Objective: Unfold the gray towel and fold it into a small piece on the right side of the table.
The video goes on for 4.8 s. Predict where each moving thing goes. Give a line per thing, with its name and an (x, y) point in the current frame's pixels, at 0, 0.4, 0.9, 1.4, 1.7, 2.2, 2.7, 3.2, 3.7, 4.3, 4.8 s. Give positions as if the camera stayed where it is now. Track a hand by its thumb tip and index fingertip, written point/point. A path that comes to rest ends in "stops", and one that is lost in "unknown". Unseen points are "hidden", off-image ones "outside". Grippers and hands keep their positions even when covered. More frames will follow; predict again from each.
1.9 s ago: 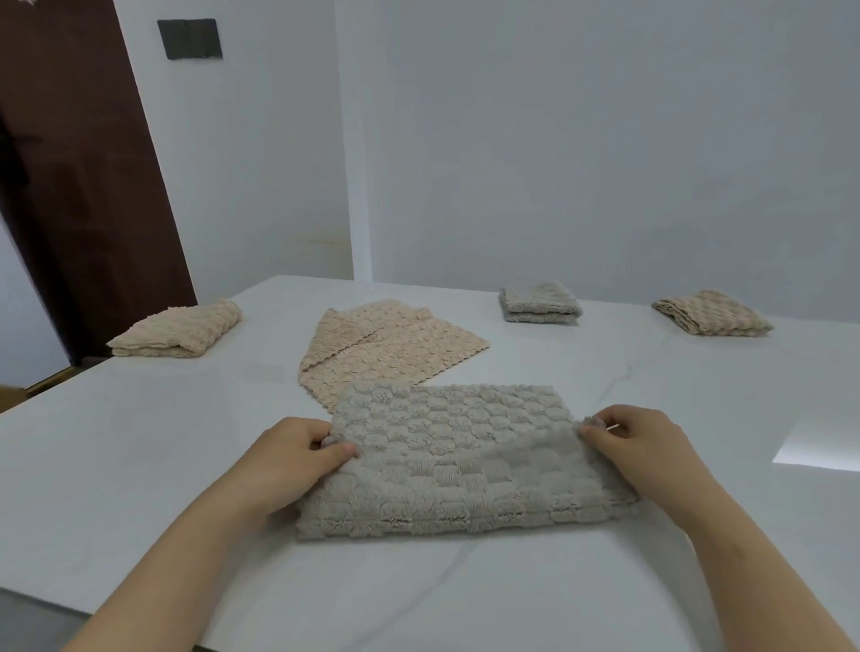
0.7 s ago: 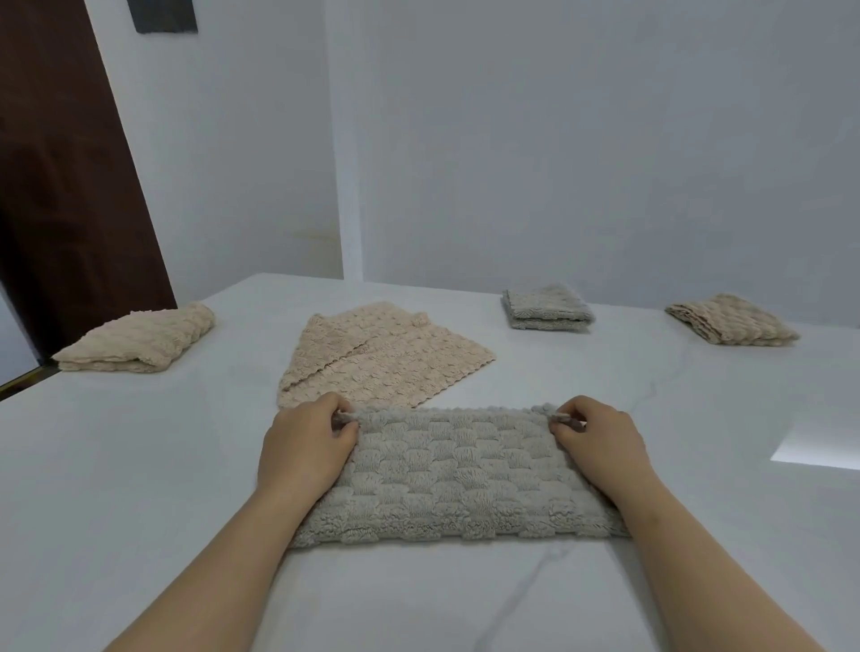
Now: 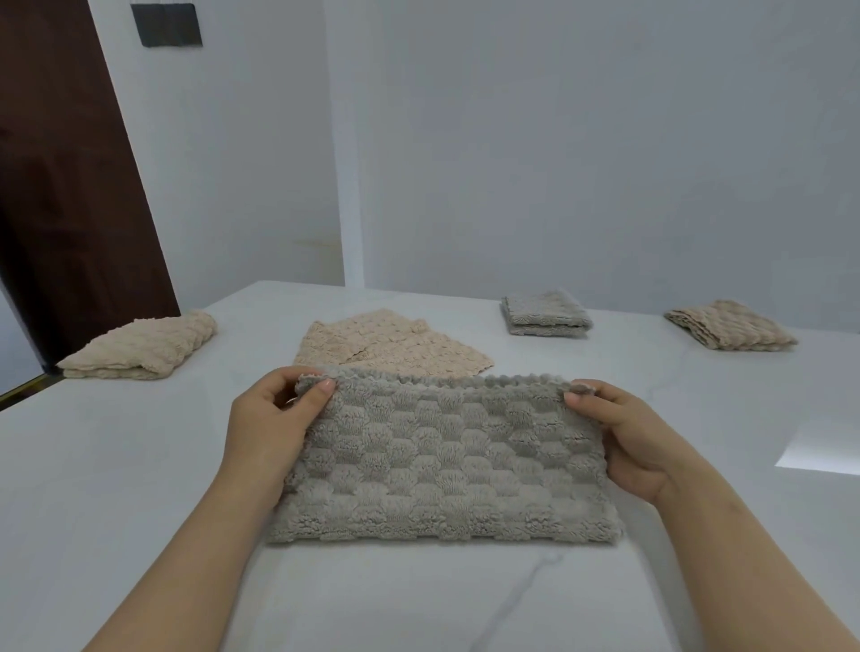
gray textured towel: (446, 460) (454, 441) (455, 462) (457, 463) (454, 471) (467, 454) (424, 464) (374, 474) (381, 472) (390, 471) (394, 471)
left hand: (333, 375)/(329, 371) (323, 361)/(317, 372) (317, 396)/(326, 385) (352, 422)/(353, 390) (343, 419)/(343, 371) (478, 477)/(479, 434) (366, 399)/(376, 395) (361, 424)/(375, 405) (351, 436)/(345, 414) (369, 462)/(360, 426) (372, 466)/(356, 433)
right hand: (554, 398)/(564, 391) (585, 349)/(593, 353) (565, 361)/(584, 384) (578, 381)/(565, 388) (535, 449)/(543, 397) (558, 429)/(578, 382) (477, 366)/(492, 320) (356, 424)/(365, 432) (414, 459)/(408, 408) (415, 468)/(420, 425) (431, 455)/(439, 417)

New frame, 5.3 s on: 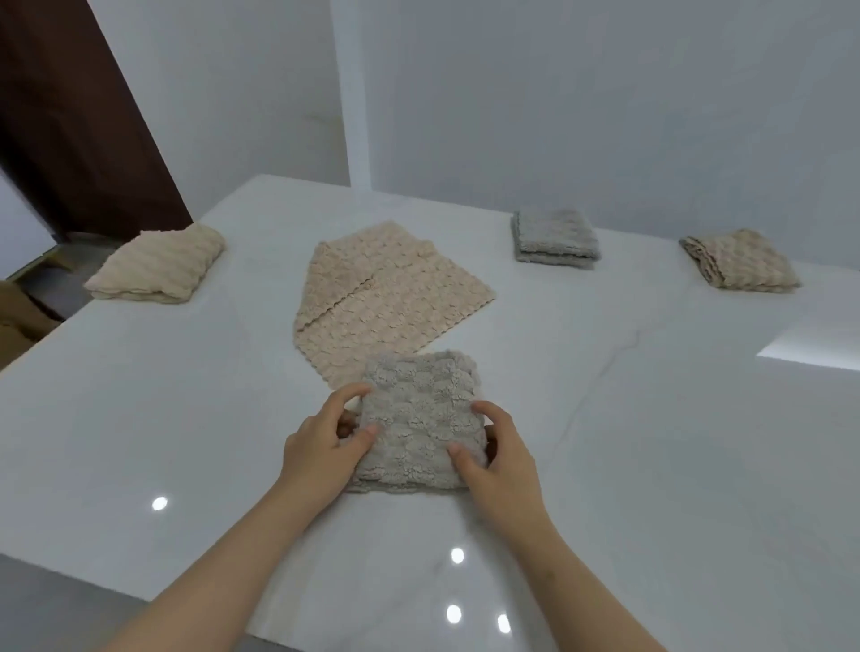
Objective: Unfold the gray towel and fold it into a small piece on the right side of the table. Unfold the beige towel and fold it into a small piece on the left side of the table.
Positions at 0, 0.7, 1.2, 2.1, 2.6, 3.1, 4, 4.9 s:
gray textured towel: (418, 422) (773, 590) outside (824, 574) stops
beige textured towel: (384, 298) (384, 298) (384, 298) (382, 292) (376, 317) (410, 352) (414, 379) (419, 388)
left hand: (386, 420)/(384, 392) (728, 572)/(735, 549) outside (362, 358)/(362, 340) (364, 369)/(374, 352) (424, 412)/(436, 408) (330, 402)/(353, 338) (391, 469)/(396, 450)
right hand: (443, 440)/(456, 401) outside outside (428, 405)/(432, 377) (412, 405)/(418, 380) (452, 446)/(446, 422) (460, 445)/(473, 452) (477, 464)/(477, 467)

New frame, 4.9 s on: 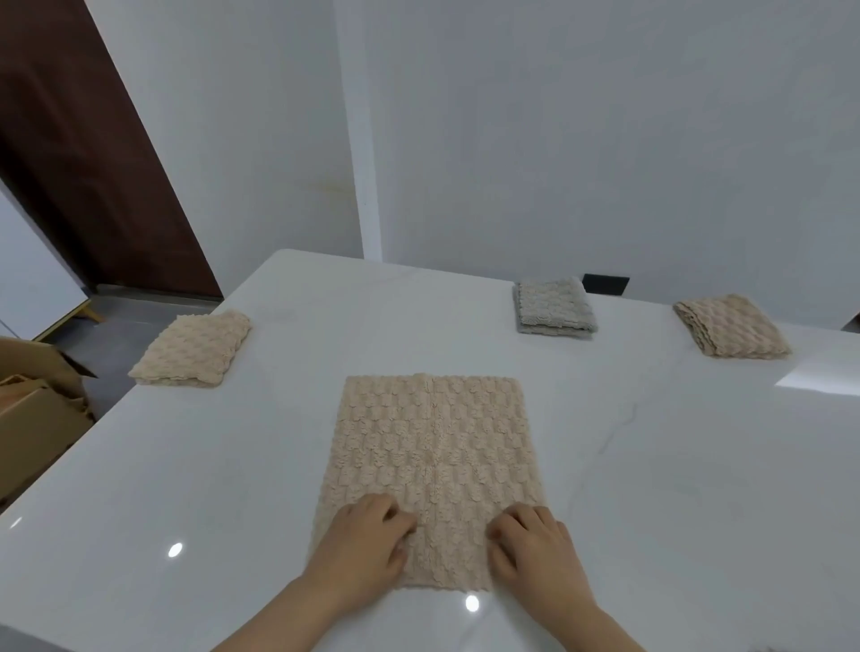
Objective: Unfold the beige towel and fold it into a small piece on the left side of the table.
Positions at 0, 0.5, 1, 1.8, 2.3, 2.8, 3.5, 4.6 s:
beige textured towel: (430, 473) (434, 480) (439, 471) (437, 468) (450, 519) (451, 481) (448, 458) (457, 498)
left hand: (407, 560)/(411, 539) (396, 573)/(412, 538) (381, 525)/(397, 513) (343, 487)/(359, 488) (353, 529)/(347, 520) (358, 436)/(356, 448) (369, 420)/(357, 414) (347, 438)/(354, 425)
right hand: (485, 554)/(485, 555) (475, 594)/(484, 539) (486, 592)/(481, 557) (532, 513)/(528, 527) (542, 541)/(550, 560) (545, 456)/(544, 474) (533, 432)/(531, 439) (560, 437)/(561, 468)

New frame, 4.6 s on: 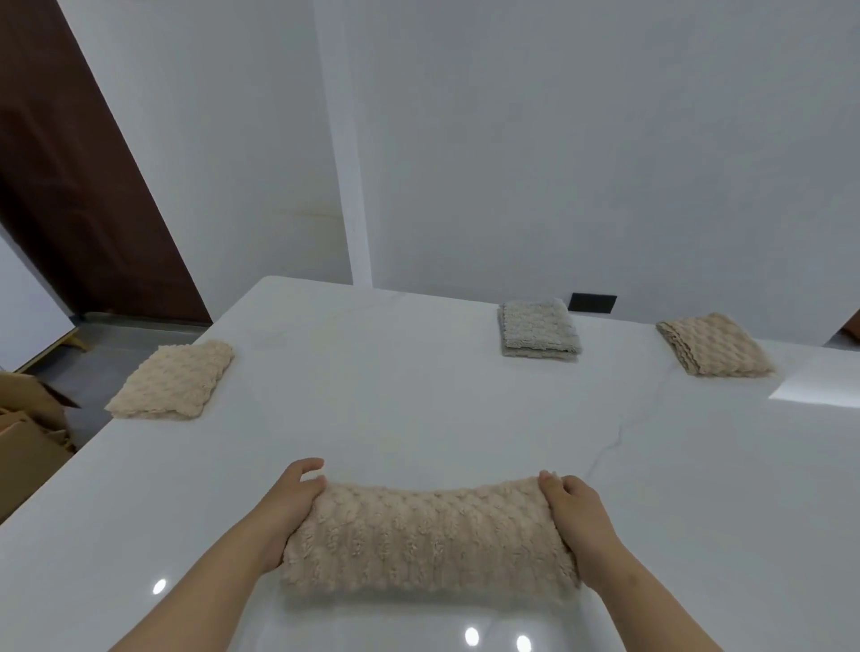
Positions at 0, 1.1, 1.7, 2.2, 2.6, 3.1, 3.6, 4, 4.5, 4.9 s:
beige textured towel: (433, 536) (428, 533) (427, 538) (438, 533) (387, 532) (379, 538) (378, 542) (371, 561) outside outside
left hand: (325, 473)/(333, 458) (341, 530)/(340, 488) (424, 527)/(436, 489) (450, 548)/(456, 510) (353, 469)/(389, 496) (350, 534)/(343, 511) (354, 539)/(356, 498) (351, 557)/(353, 522) (314, 646)/(333, 617) outside
right hand: (542, 466)/(544, 498) (533, 477)/(531, 479) (507, 536)/(523, 540) (526, 523)/(529, 522) (355, 523)/(350, 517) (405, 534)/(396, 511) (404, 554)/(400, 498) (410, 576)/(405, 519) outside/(417, 650) outside

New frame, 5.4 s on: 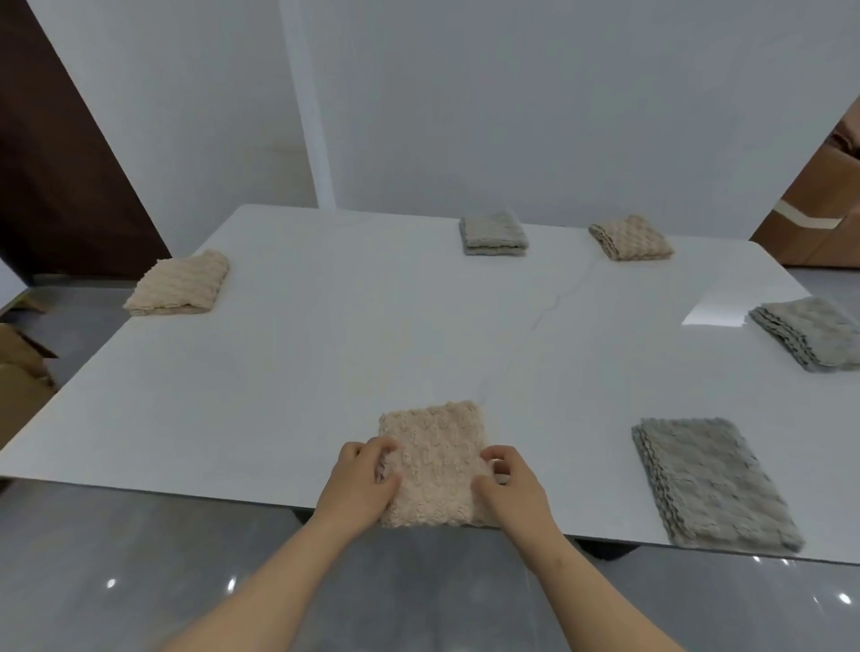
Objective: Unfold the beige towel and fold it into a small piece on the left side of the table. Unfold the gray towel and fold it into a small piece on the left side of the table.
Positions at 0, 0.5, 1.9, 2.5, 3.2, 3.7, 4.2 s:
beige textured towel: (435, 465) (433, 468) (433, 465) (348, 446) (316, 455) (318, 452) (308, 451)
left hand: (399, 464)/(401, 436) (382, 418)/(385, 393) (386, 446)/(386, 419) (305, 443)/(316, 411) (278, 443)/(278, 408) (297, 423)/(306, 395) (444, 431)/(453, 414)
right hand: (478, 478)/(474, 451) (465, 427)/(461, 397) (470, 462)/(481, 450) (374, 456)/(381, 436) (334, 448)/(358, 438) (374, 444)/(386, 434) (502, 448)/(502, 429)

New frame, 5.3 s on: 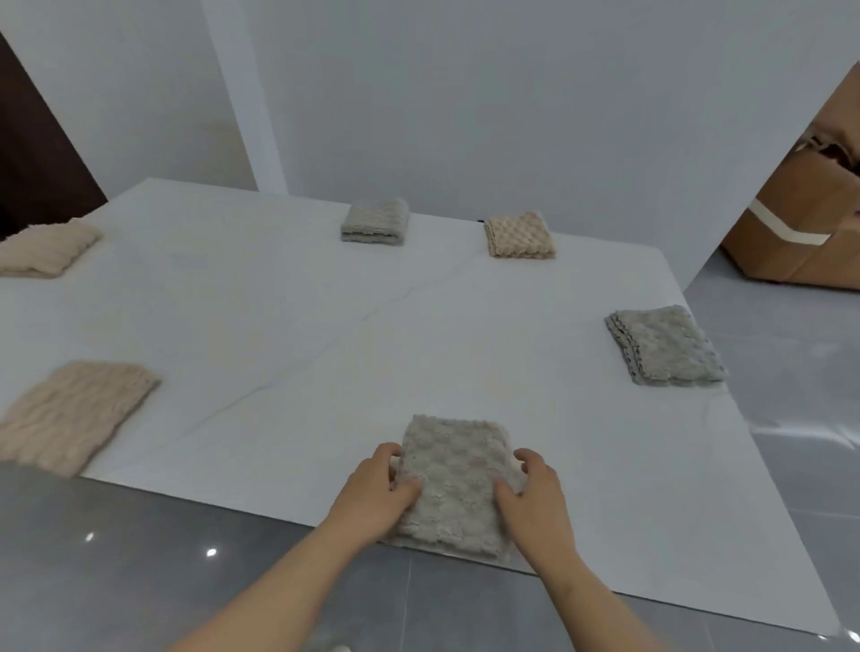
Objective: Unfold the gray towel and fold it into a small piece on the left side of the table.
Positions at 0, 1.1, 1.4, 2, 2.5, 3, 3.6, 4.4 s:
gray textured towel: (454, 485) (386, 476) (386, 475) (387, 472) (386, 472) (382, 475) (393, 475) (464, 480)
left hand: (421, 475)/(409, 449) (339, 488)/(343, 469) (339, 484)/(345, 464) (337, 475)/(348, 458) (335, 482)/(345, 464) (328, 487)/(343, 468) (430, 423)/(440, 403) (613, 509)/(595, 482)
right hand: (498, 478)/(509, 445) (408, 493)/(433, 447) (416, 485)/(441, 453) (424, 493)/(439, 466) (424, 498)/(432, 478) (423, 497)/(433, 483) (487, 457)/(491, 433) (656, 488)/(628, 465)

